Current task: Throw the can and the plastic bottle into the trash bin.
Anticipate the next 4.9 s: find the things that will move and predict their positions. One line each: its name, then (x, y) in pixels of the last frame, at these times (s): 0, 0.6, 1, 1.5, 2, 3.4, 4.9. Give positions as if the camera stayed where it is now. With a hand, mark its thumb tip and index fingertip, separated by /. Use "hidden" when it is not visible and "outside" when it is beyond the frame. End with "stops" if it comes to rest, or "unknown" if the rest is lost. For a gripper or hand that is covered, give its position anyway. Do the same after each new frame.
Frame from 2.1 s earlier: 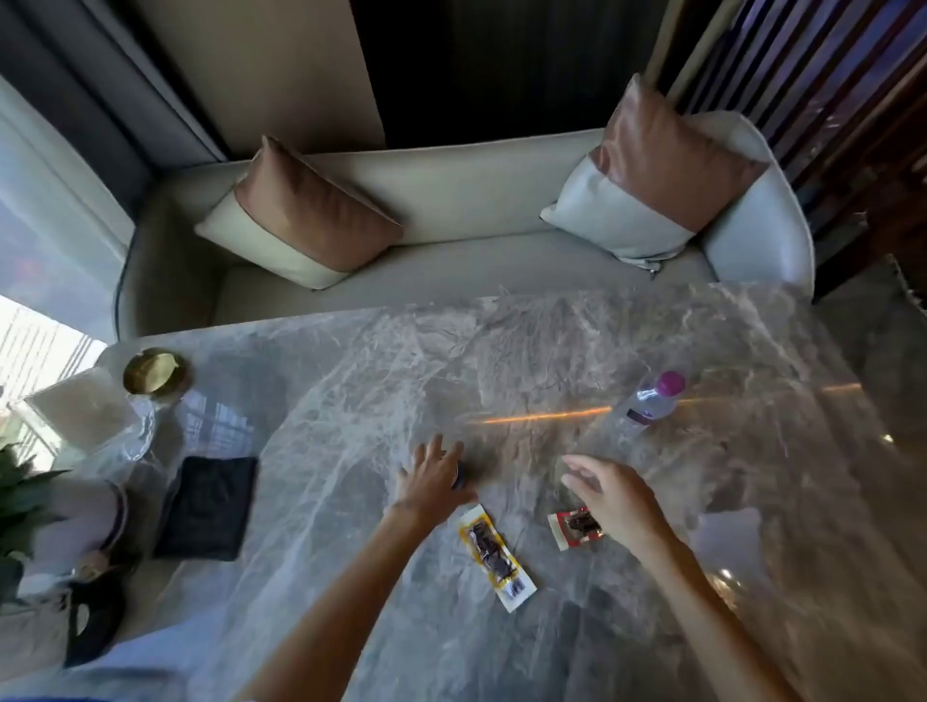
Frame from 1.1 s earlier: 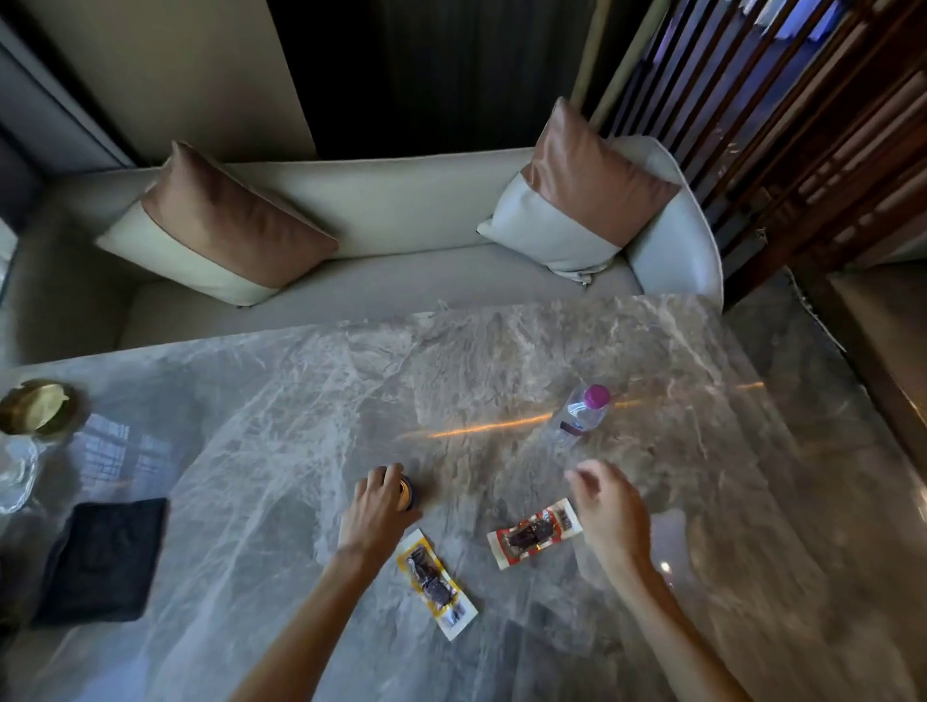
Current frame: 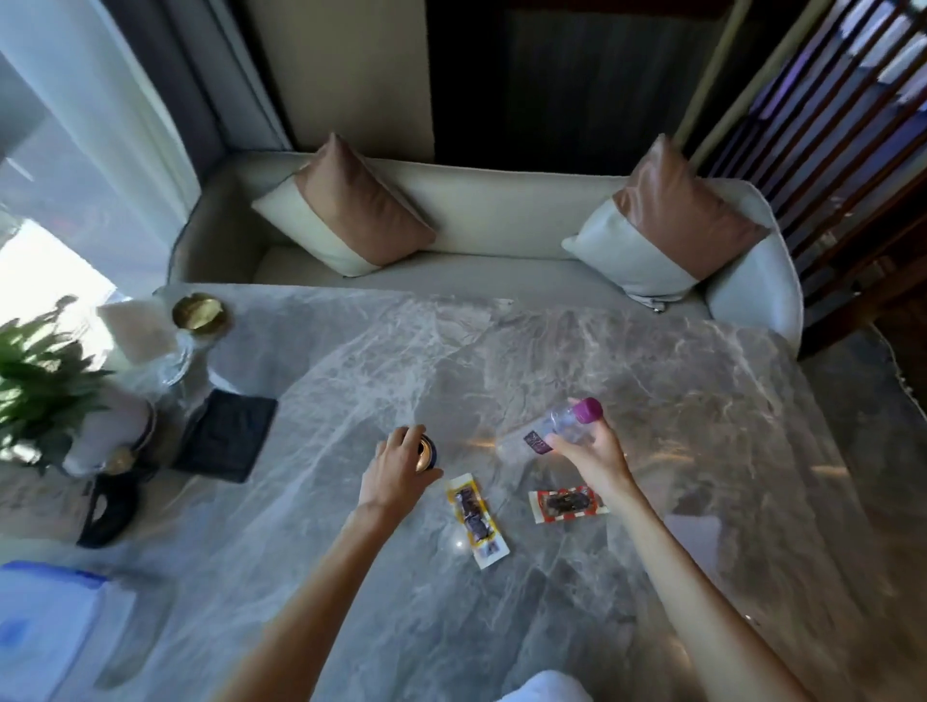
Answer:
blue Pepsi can: (423, 453) outside outside outside outside outside hidden
clear plastic bottle with purple cap: (550, 431) (123, 649) outside outside outside outside hidden
left hand: (439, 470)/(422, 428) outside outside outside outside outside outside/(280, 696)
right hand: (546, 442)/(560, 409) (137, 662)/(145, 624) outside outside outside outside (431, 693)/(426, 656)

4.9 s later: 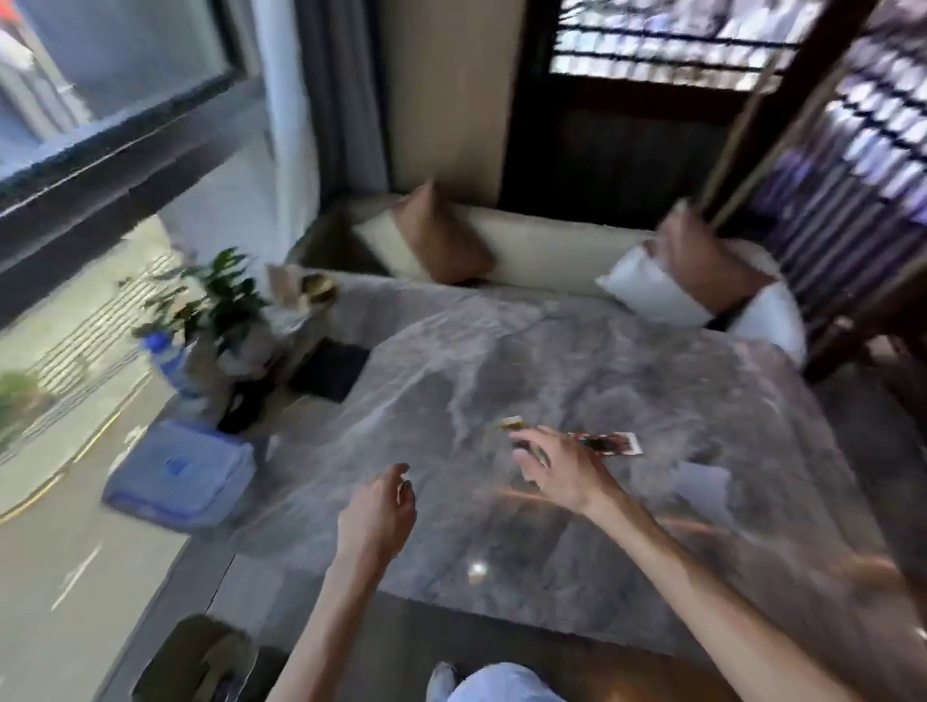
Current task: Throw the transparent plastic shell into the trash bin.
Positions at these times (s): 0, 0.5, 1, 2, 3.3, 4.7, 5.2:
transparent plastic shell: hidden hidden hidden hidden (554, 322) (835, 496) (698, 660)
left hand: (405, 485)/(410, 462) (743, 496)/(728, 495) outside (786, 363)/(768, 365) (547, 320)/(545, 329) (860, 504)/(815, 513) (666, 672)/(670, 677)
right hand: (518, 453)/(512, 443) (911, 551)/(895, 544) outside (861, 330)/(844, 329) (555, 326)/(553, 330) (831, 476)/(803, 464) (699, 633)/(664, 609)

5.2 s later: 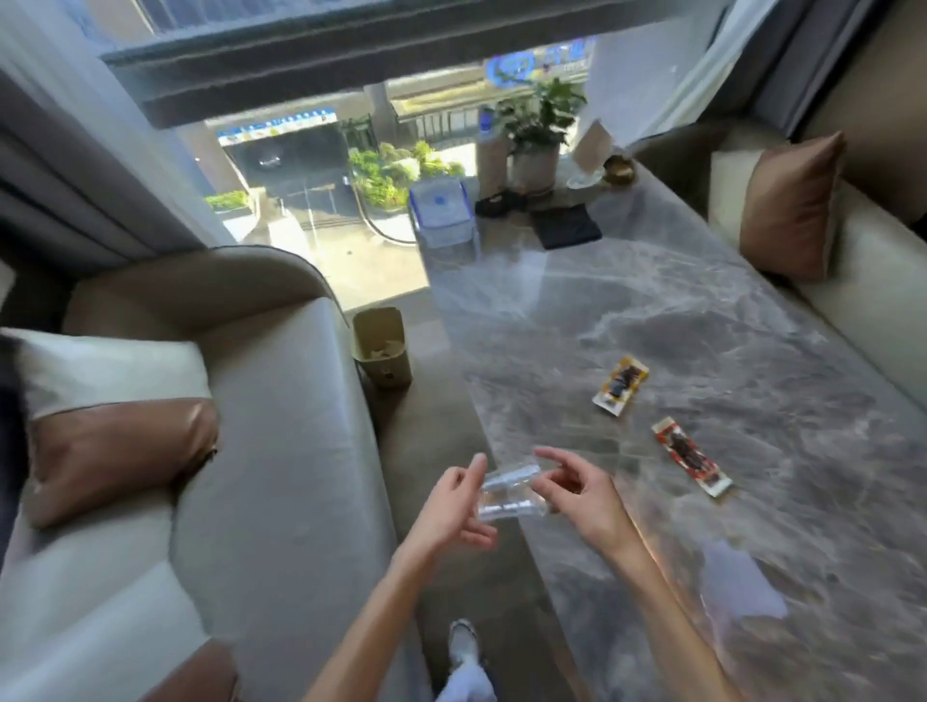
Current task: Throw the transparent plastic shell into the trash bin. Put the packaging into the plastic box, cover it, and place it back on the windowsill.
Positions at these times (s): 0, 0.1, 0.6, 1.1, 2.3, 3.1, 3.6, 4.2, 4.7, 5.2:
transparent plastic shell: (513, 491) (455, 467) (315, 333) (355, 282) hidden hidden hidden hidden hidden hidden
clear plastic box with blue latches: (446, 229) (446, 229) (446, 229) (446, 229) (446, 229) (446, 229) (446, 229) (455, 241) (518, 377) (521, 384)
clear plastic lid with blue label: (442, 206) (442, 206) (442, 206) (442, 206) (442, 206) (442, 206) (442, 206) (457, 221) (523, 353) (527, 365)
left hand: (486, 456)/(491, 481) (433, 439)/(436, 445) (296, 316)/(310, 334) (347, 270)/(348, 276) (366, 255)/(375, 260) (490, 265)/(500, 267) (424, 156)/(428, 164) (433, 188)/(439, 192) (515, 300)/(535, 310) (510, 335)/(509, 343)
right hand: (531, 483)/(532, 454) (477, 456)/(479, 433) (329, 327)/(338, 313) (364, 285)/(371, 286) (372, 271)/(374, 265) (546, 324)/(564, 331) (474, 207)/(486, 216) (473, 210)/(492, 224) (500, 371)/(512, 384) (537, 376)/(535, 387)

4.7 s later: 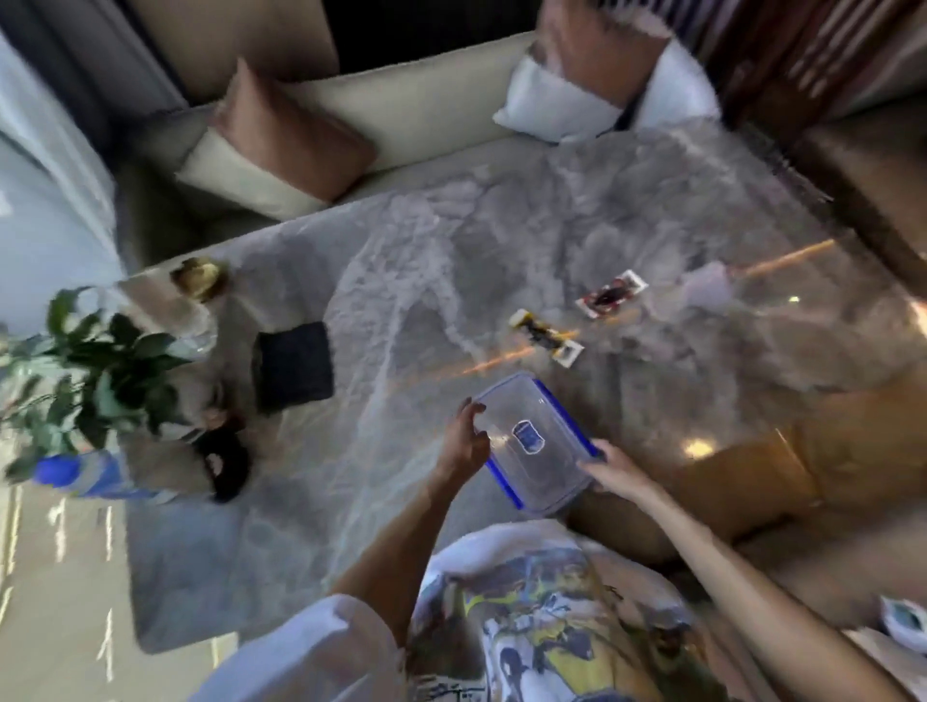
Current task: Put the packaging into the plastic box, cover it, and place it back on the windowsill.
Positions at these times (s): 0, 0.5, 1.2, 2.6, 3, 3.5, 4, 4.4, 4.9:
yellow snack packet: (545, 336) (545, 336) (545, 336) (545, 336) (545, 336) (545, 336) (548, 335) (578, 308) (616, 289)
clear plastic lid with blue label: (529, 439) (539, 435) (544, 447) (657, 425) (627, 431) (631, 426) stops
left hand: (479, 442)/(481, 418) (516, 453)/(518, 456) (508, 484)/(526, 486) (536, 481)/(507, 478) (519, 484)/(482, 462) (494, 419)/(479, 394) (528, 320)/(523, 318) (553, 298)/(536, 301) (598, 303)/(591, 298)
right hand: (580, 468)/(583, 455) (588, 423)/(585, 427) (599, 426)/(591, 427) (698, 418)/(698, 407) (658, 424)/(666, 414) (645, 386)/(648, 380) (577, 357)/(581, 354) (604, 289)/(598, 294) (636, 270)/(632, 273)

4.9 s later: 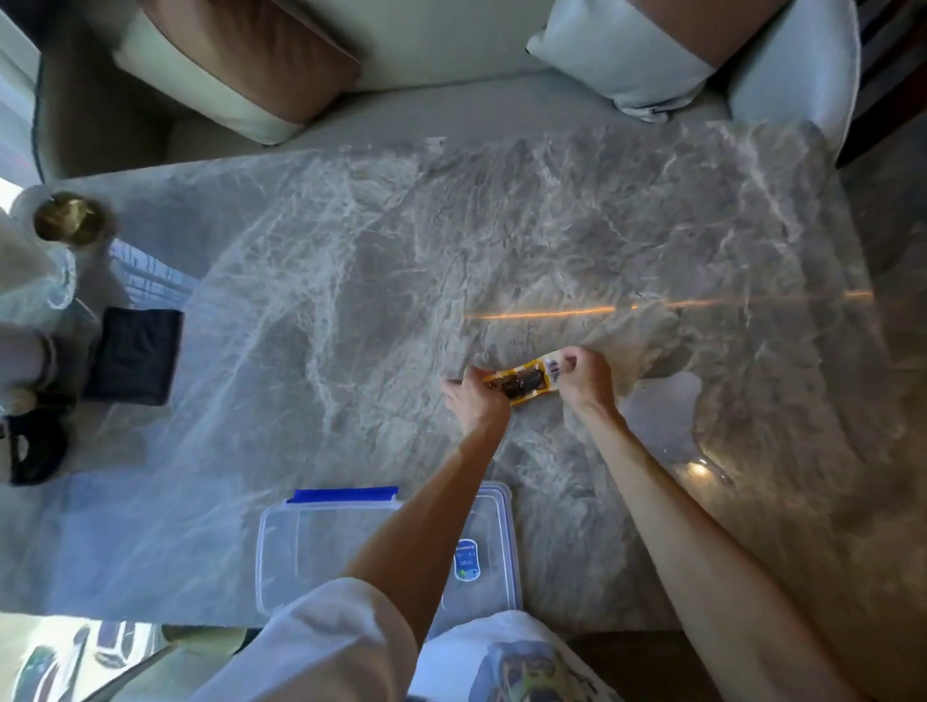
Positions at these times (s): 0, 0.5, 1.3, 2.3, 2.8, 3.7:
yellow snack packet: (524, 381) (474, 388) (366, 466) (358, 550) (349, 566) (349, 566)
red snack packet: (501, 378) (474, 380) (369, 488) hidden hidden (390, 551)
left hand: (485, 397)/(488, 383) (444, 396)/(440, 380) (321, 476)/(320, 479) (316, 550)/(317, 541) (405, 528)/(431, 506) (445, 507)/(462, 481)
right hand: (562, 363)/(561, 362) (514, 391)/(508, 379) (413, 463)/(412, 458) (365, 562)/(364, 554) (476, 625)/(471, 616) (484, 642)/(479, 643)

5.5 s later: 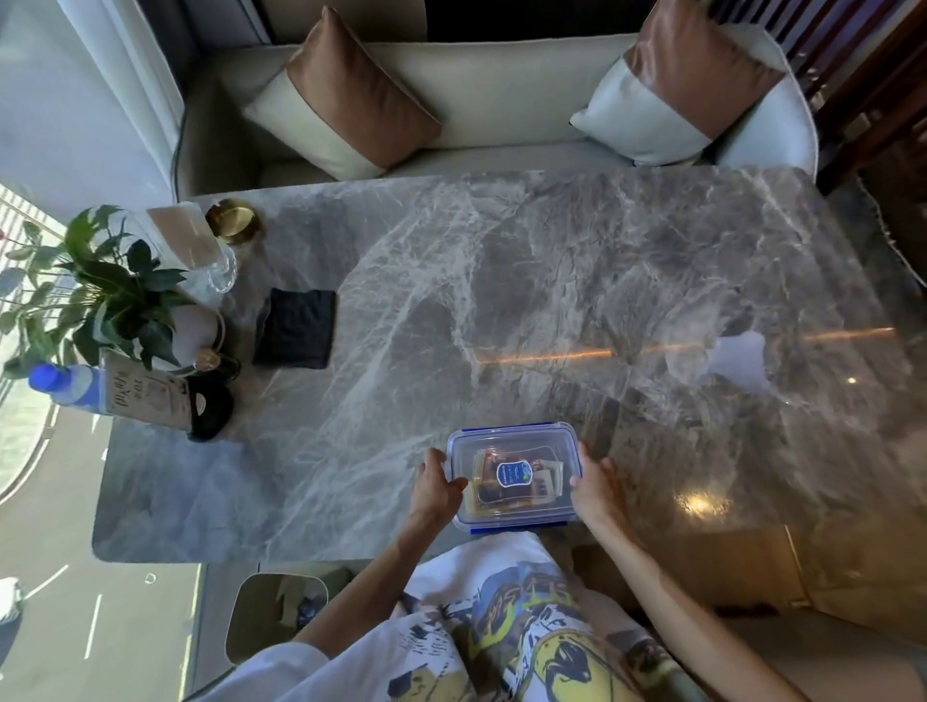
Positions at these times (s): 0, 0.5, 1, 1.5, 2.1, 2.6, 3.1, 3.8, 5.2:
yellow snack packet: (514, 485) (514, 485) (514, 485) (514, 485) (514, 485) (514, 485) (508, 481) (194, 505) (148, 525)
clear plastic box with blue latches: (514, 481) (509, 481) (509, 482) (510, 483) (509, 481) (511, 481) (508, 476) (188, 497) (143, 508)
clear plastic lid with blue label: (514, 472) (513, 474) (512, 474) (513, 473) (512, 472) (511, 474) (506, 467) (191, 489) (143, 498)
left hand: (463, 483)/(445, 463) (501, 444)/(496, 418) (506, 438)/(511, 418) (510, 546)/(507, 475) (499, 531)/(508, 473) (461, 475)/(443, 444) (448, 486)/(453, 481) (106, 527)/(120, 522) (131, 535)/(113, 498)

